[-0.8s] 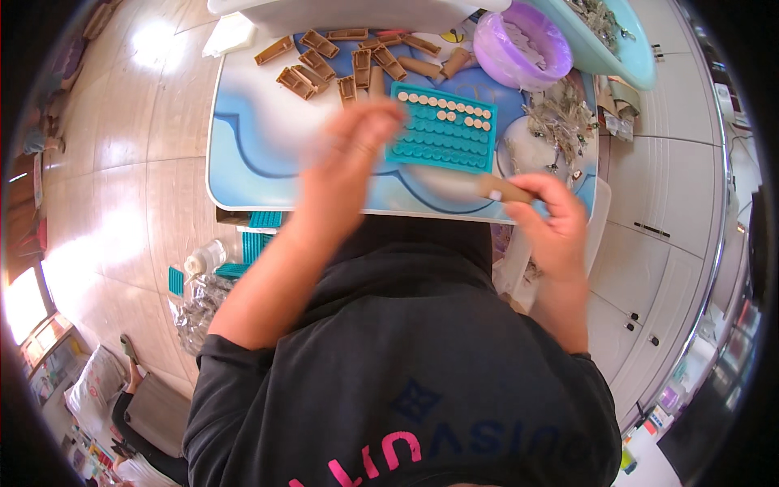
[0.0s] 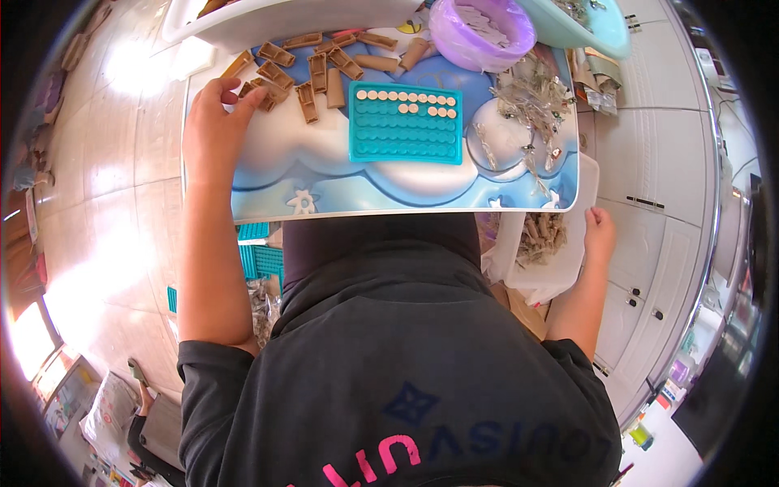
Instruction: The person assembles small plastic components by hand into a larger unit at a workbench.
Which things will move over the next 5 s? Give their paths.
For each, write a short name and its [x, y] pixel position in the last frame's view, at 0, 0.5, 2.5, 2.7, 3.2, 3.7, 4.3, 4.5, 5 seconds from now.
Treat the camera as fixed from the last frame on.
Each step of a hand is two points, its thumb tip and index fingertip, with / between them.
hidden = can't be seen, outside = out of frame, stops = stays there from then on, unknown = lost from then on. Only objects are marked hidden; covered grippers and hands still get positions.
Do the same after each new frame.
brown plastic housing: [257, 95] [264, 107] [403, 219] [412, 207] [400, 205] [387, 203] [396, 212] [403, 214] [388, 192]
small circuit board with bundled wire: hidden hidden [429, 261] [425, 245] [423, 259] [421, 258] [404, 266] [414, 252] [391, 237]
left hand: [251, 88]/[234, 89] [264, 114]/[256, 86] [413, 185]/[423, 202] [413, 181]/[416, 195] [414, 188]/[415, 191] [356, 149]/[408, 162] [383, 175]/[409, 165] [393, 184]/[413, 168] [373, 171]/[383, 146]
right hand: [587, 211]/[592, 208] [562, 174]/[566, 170] [422, 221]/[431, 212] [426, 211]/[438, 205] [432, 203]/[445, 196] [427, 193]/[433, 188] [411, 191]/[420, 188] [411, 192]/[420, 188] [393, 231]/[412, 219]

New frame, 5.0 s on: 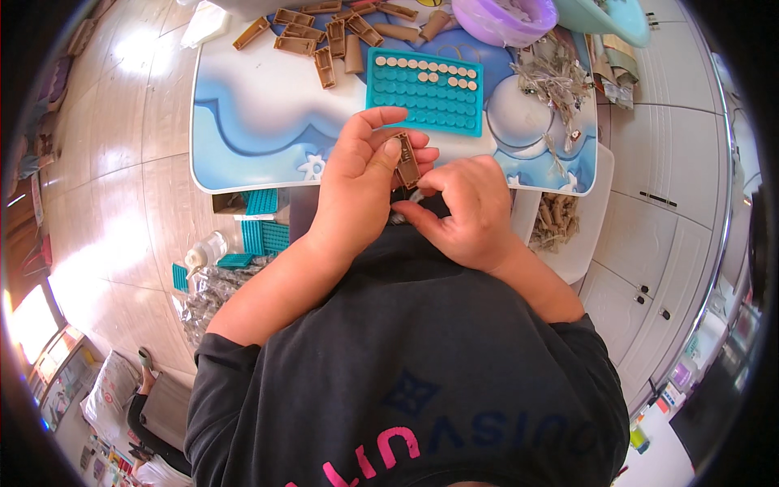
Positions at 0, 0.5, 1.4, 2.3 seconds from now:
brown plastic housing: [407, 159] [405, 158] [385, 142] [391, 131]
small circuit board with bundled wire: [408, 207] [417, 220] [381, 195] [380, 189]
left hand: [392, 138]/[403, 114] [388, 137]/[392, 105] [368, 118]/[388, 110] [379, 106]/[393, 102]
right hand: [410, 201]/[431, 188] [417, 195]/[419, 180] [434, 87]/[439, 78] [437, 88]/[439, 78]

